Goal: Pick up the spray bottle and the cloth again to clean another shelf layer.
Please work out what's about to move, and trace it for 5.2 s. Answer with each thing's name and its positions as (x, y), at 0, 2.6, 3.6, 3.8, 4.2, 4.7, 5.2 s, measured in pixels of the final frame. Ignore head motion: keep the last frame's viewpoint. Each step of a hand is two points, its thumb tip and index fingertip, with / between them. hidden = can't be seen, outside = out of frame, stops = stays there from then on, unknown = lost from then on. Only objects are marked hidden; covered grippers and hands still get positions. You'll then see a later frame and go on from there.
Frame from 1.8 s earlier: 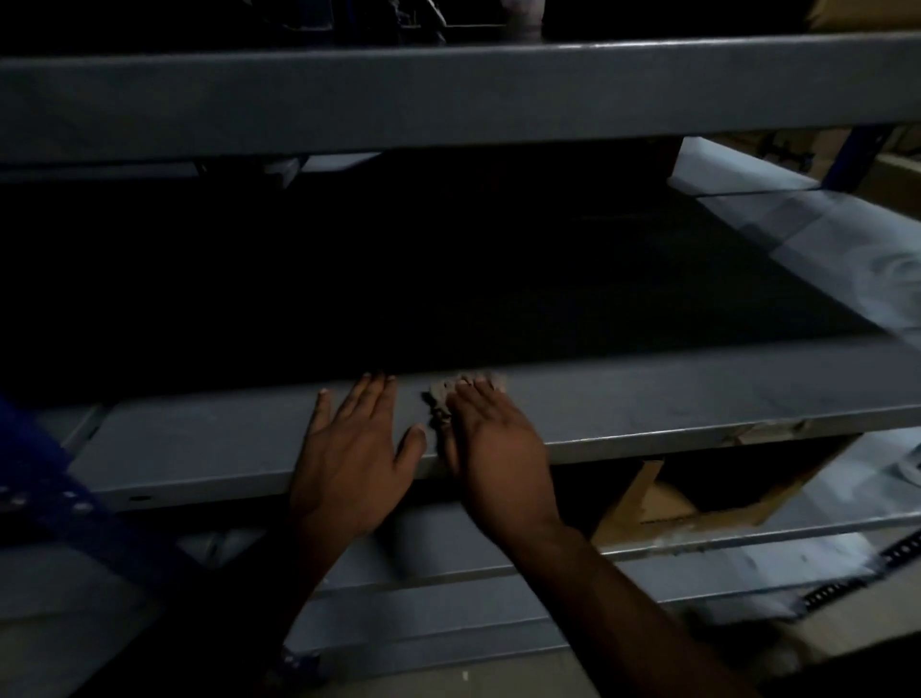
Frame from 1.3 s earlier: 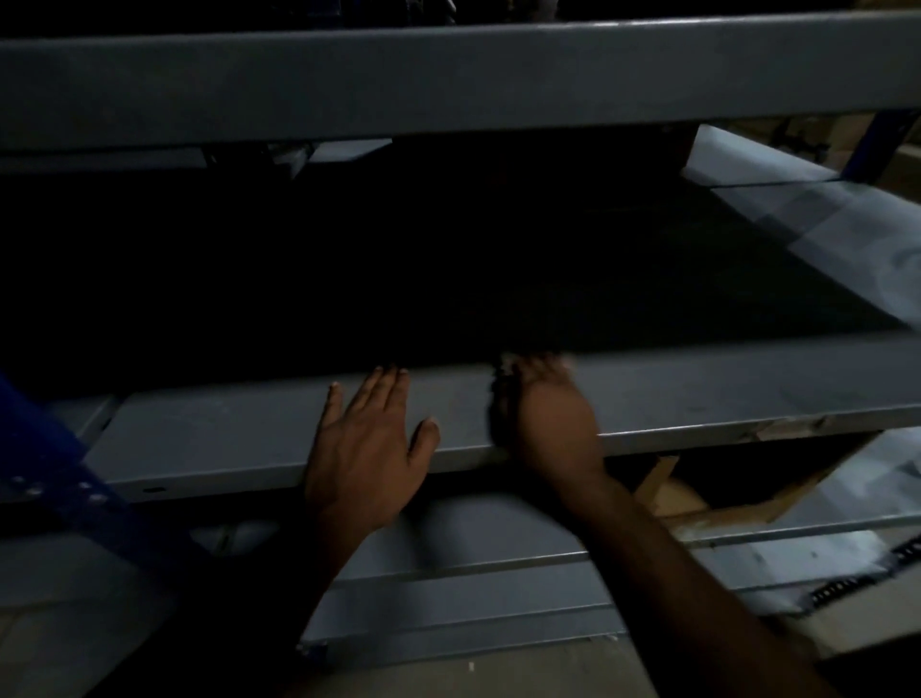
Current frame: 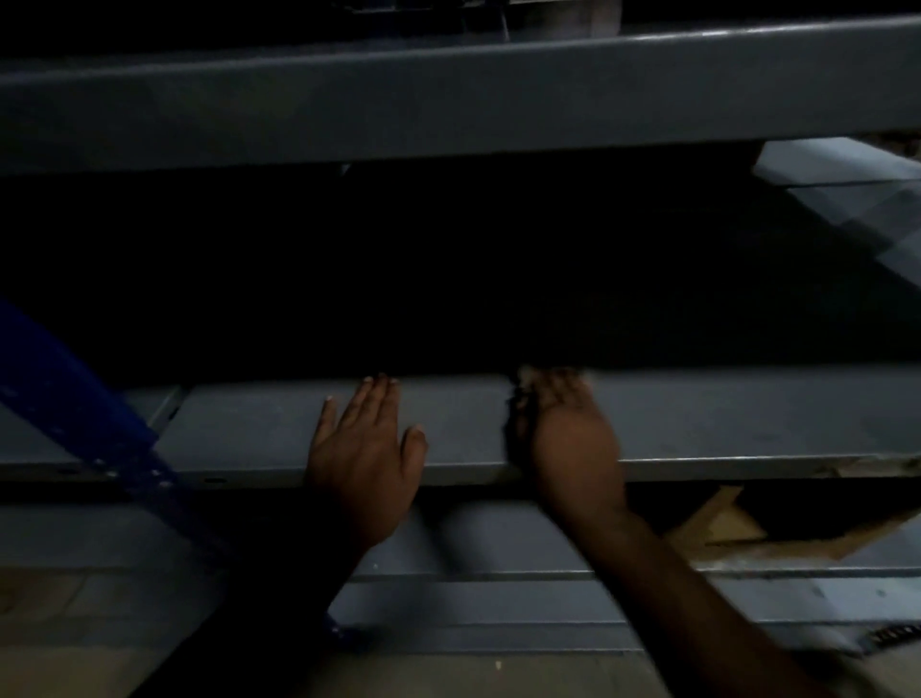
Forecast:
small grey cloth: (530, 386) (352, 414) (324, 412) (448, 384) (274, 403) (410, 420) (440, 395)
left hand: (412, 428)/(386, 392) (294, 420)/(281, 401) (272, 407)/(258, 395) (273, 426)/(246, 394) (252, 407)/(239, 374) (294, 419)/(262, 394) (292, 426)/(259, 394)
right hand: (531, 417)/(540, 397) (383, 447)/(352, 409) (357, 446)/(330, 402) (454, 401)/(448, 390) (268, 395)/(283, 393) (443, 456)/(417, 420) (431, 423)/(454, 409)

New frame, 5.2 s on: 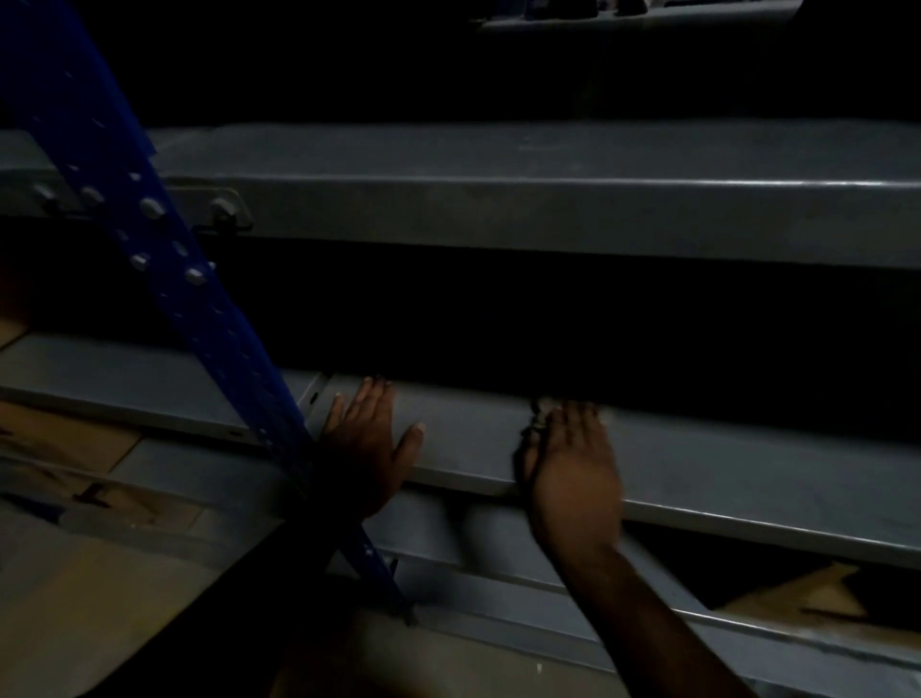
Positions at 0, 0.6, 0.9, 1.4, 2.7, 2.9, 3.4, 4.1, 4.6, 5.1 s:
small grey cloth: (547, 419) (592, 436) (576, 434) (523, 446) (321, 389) (323, 398) (288, 413) (285, 369) (298, 413) (236, 355)
left hand: (413, 427)/(384, 391) (406, 426)/(389, 382) (398, 424)/(391, 379) (390, 425)/(403, 390) (284, 418)/(284, 443) (269, 401)/(261, 439) (167, 361)/(232, 356) (132, 345)/(242, 356) (148, 349)/(237, 354) (155, 370)/(223, 370)
right hand: (538, 445)/(557, 433) (602, 467)/(604, 437) (566, 460)/(576, 443) (555, 506)/(531, 447) (298, 409)/(293, 409) (319, 380)/(308, 407) (286, 401)/(261, 414) (285, 361)/(256, 369) (297, 410)/(284, 419) (263, 404)/(223, 364)

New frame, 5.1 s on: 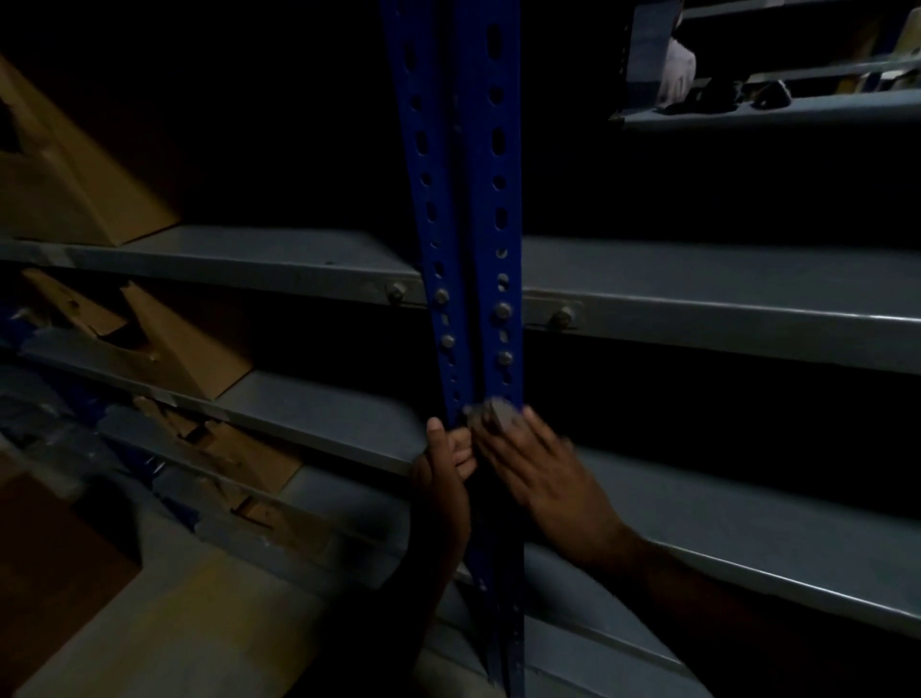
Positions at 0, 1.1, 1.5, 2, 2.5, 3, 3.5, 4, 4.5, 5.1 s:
small grey cloth: (494, 417) (499, 485) (483, 393) (486, 362) (573, 475) (689, 513) (761, 533) (846, 557) (582, 494) (805, 547)
left hand: (431, 424)/(473, 427) (435, 439)/(481, 436) (442, 443)/(484, 443) (443, 446)/(486, 446) (470, 463)/(493, 449) (595, 496)/(594, 495) (575, 476)/(575, 457) (583, 517)/(587, 484) (563, 479)/(572, 456) (592, 508)/(593, 476)
right hand: (512, 461)/(487, 424) (527, 510)/(502, 487) (521, 426)/(493, 397) (527, 401)/(498, 370) (591, 539)/(576, 484) (718, 587)/(687, 523) (544, 523)/(562, 477) (845, 651)/(849, 569) (574, 549)/(570, 499) (800, 621)/(802, 557)

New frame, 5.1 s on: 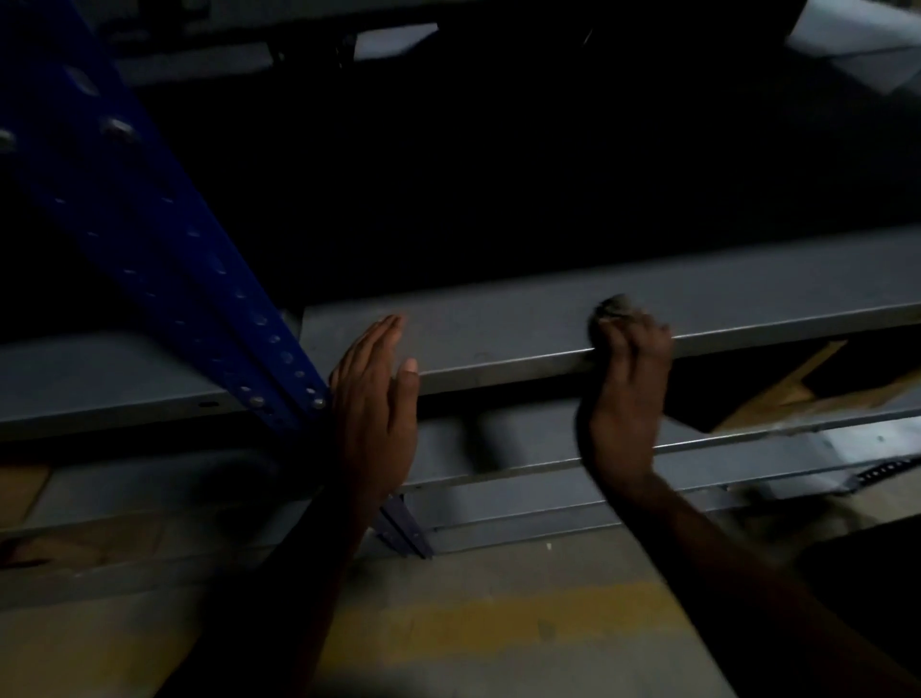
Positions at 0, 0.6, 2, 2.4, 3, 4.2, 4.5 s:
small grey cloth: (616, 311) (476, 333) (684, 305) (410, 339) (841, 287) (783, 287) (872, 278)
left hand: (403, 354)/(401, 320) (382, 364)/(384, 321) (415, 420)/(383, 364) (423, 417)/(385, 363) (506, 391)/(483, 343) (674, 365)/(638, 314) (674, 366)/(639, 316)
right hand: (622, 380)/(615, 321) (510, 389)/(471, 342) (656, 367)/(668, 313) (411, 407)/(399, 353) (827, 343)/(831, 292) (784, 352)/(784, 292) (889, 335)/(861, 282)

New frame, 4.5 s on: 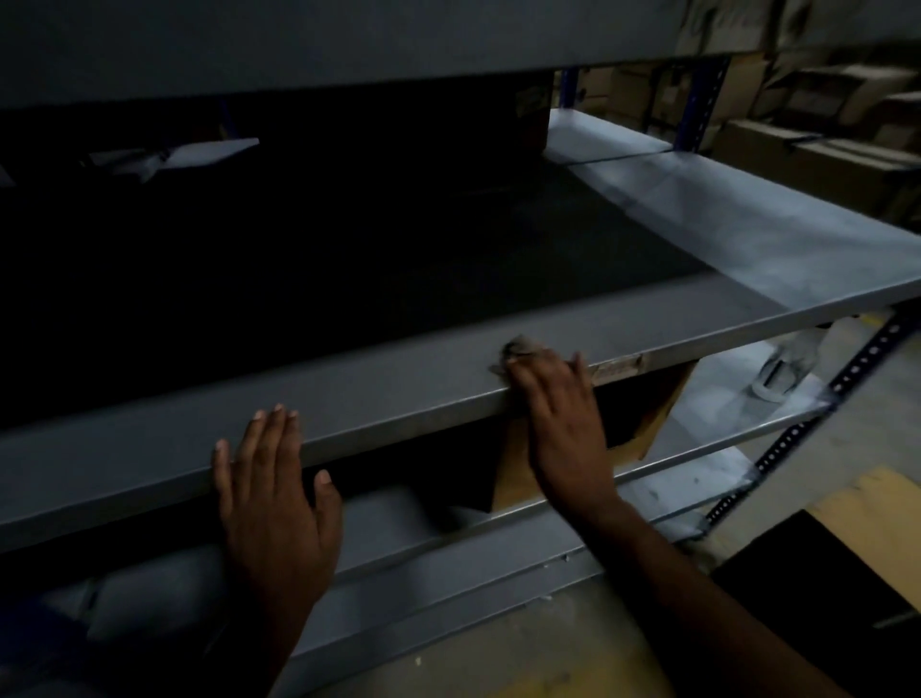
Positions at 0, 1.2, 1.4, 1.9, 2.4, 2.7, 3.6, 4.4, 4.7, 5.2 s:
small grey cloth: (517, 354) (713, 308) (759, 296) (716, 307) (736, 295) (712, 302) (816, 281) (903, 250) outside outside
left hand: (318, 469)/(289, 417) (638, 370)/(601, 338) (632, 369)/(598, 337) (686, 351)/(651, 314) (708, 351)/(661, 323) (694, 358)/(662, 322) (781, 332)/(751, 293) (869, 311)/(819, 278) (877, 309)/(829, 272) (885, 308)/(830, 275)
right hand: (538, 406)/(513, 358) (746, 343)/(716, 311) (774, 330)/(759, 300) (747, 347)/(722, 306) (731, 337)/(720, 309) (745, 341)/(709, 311) (847, 313)/(815, 286) (918, 281)/(898, 254) outside outside

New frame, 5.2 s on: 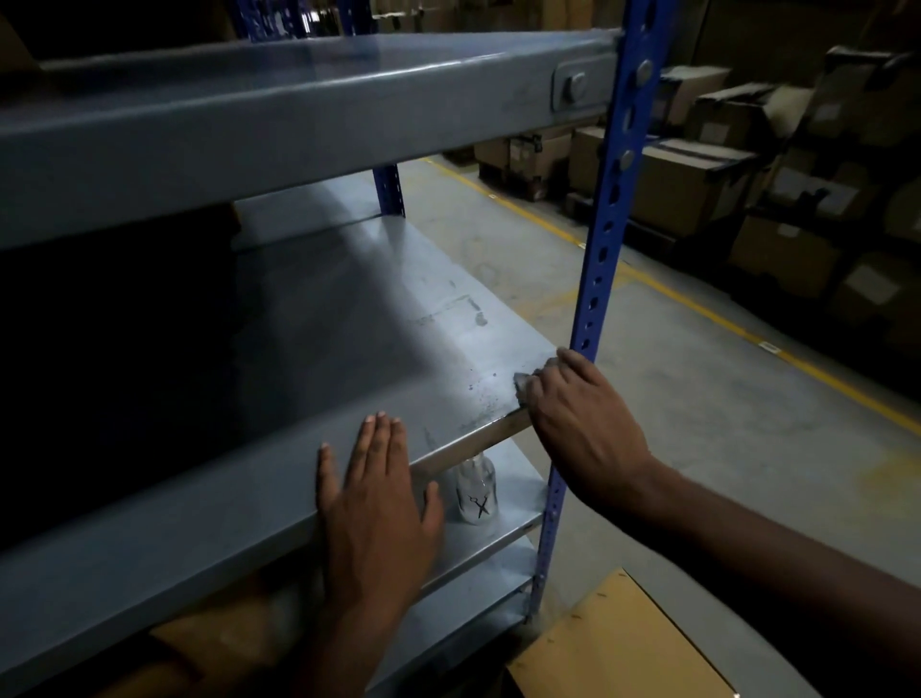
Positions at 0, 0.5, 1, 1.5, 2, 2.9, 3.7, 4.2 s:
small grey cloth: (527, 386) (642, 237) (630, 237) (603, 319) (588, 386) (490, 378) (297, 441) outside
left hand: (435, 482)/(391, 429) (463, 443)/(419, 369) (463, 444)/(422, 376) (461, 445)/(424, 375) (461, 444)/(421, 378) (457, 447)/(410, 373) (46, 598)/(58, 505) outside
right hand: (545, 400)/(533, 390) (614, 274)/(636, 217) (603, 276)/(613, 248) (595, 324)/(589, 334) (580, 409)/(589, 374) (484, 419)/(489, 390) (270, 484)/(305, 456) outside

